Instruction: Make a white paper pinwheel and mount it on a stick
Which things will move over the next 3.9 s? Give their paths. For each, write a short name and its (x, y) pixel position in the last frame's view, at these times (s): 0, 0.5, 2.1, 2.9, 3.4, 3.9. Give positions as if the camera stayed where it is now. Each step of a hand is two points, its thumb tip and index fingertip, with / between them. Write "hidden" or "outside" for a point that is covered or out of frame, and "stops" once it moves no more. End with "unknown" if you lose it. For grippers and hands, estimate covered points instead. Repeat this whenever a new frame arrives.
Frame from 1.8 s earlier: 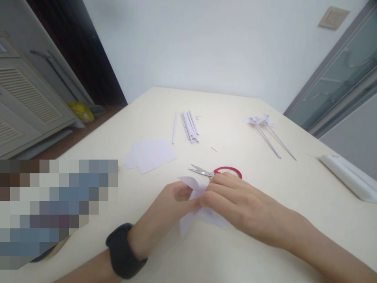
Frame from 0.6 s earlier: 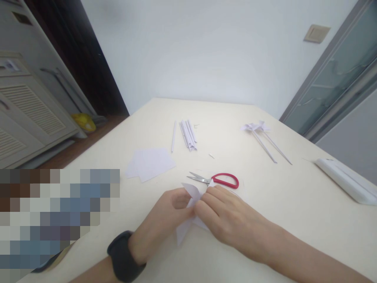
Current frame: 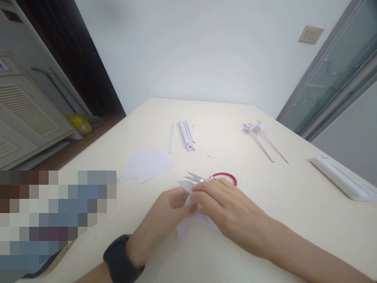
white paper pinwheel head: (192, 207) (193, 198) stops
left hand: (200, 205)/(199, 206) (201, 196)/(201, 198) (195, 194)/(199, 194) (201, 200)/(207, 191) unknown
right hand: (209, 204)/(199, 209) (211, 194)/(206, 200) (214, 184)/(208, 184) (227, 161)/(221, 161) (206, 192)/(211, 190) (204, 199)/(213, 202)

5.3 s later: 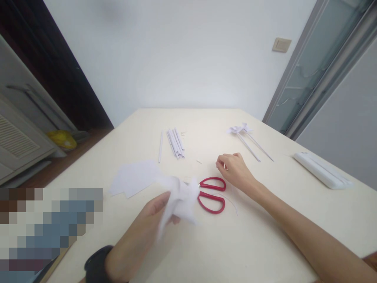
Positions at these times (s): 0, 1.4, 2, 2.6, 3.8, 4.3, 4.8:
white paper pinwheel head: (180, 197) (183, 202) (207, 164) (208, 161) (215, 152) (218, 151) (215, 154)
white rolled paper stick: (161, 147) (161, 147) (161, 147) hidden (190, 202) (197, 204) (198, 206)
left hand: (184, 205)/(183, 214) (179, 207)/(180, 212) (168, 181)/(170, 174) (174, 144)/(170, 140) (194, 245)/(197, 234) (201, 259)/(206, 237) (198, 265)/(203, 240)
right hand: (220, 162)/(221, 170) (194, 199)/(191, 199) (215, 163)/(213, 167) (217, 160)/(215, 162) (222, 151)/(223, 155) (224, 151)/(225, 154) (222, 153)/(222, 157)

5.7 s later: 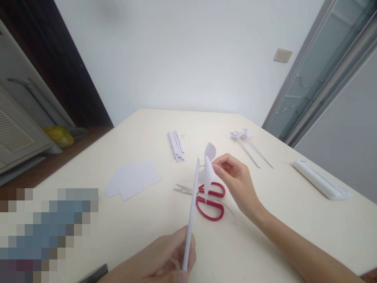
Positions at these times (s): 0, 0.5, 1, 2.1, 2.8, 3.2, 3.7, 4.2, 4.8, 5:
white paper pinwheel head: (207, 169) (203, 168) (204, 164) (216, 134) (177, 133) (167, 125) (190, 115) (174, 112) (180, 113) (181, 114)
white rolled paper stick: (192, 215) (191, 217) (190, 219) (199, 190) (182, 195) (179, 187) (188, 180) (179, 178) (182, 179) (183, 179)
right hand: (215, 166)/(215, 169) (210, 170)/(210, 173) (214, 166)/(224, 164) (191, 207)/(192, 203) (184, 226)/(194, 224) (188, 227)/(197, 228) (189, 217)/(197, 219) (186, 224)/(193, 225) (188, 230)/(191, 228) (187, 230)/(191, 229)

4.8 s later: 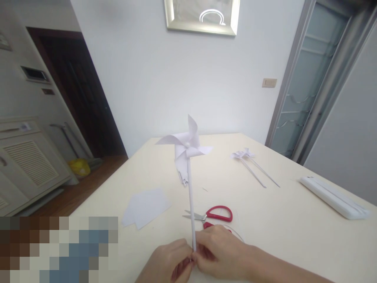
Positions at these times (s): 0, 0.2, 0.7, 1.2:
white paper pinwheel head: (187, 145) (187, 145) (176, 147) (193, 130)
white rolled paper stick: (191, 204) (192, 204) (188, 205) (198, 184)
right hand: (199, 258)/(202, 257) (199, 259)/(203, 258) (198, 259)/(200, 259) (204, 233)/(208, 240)

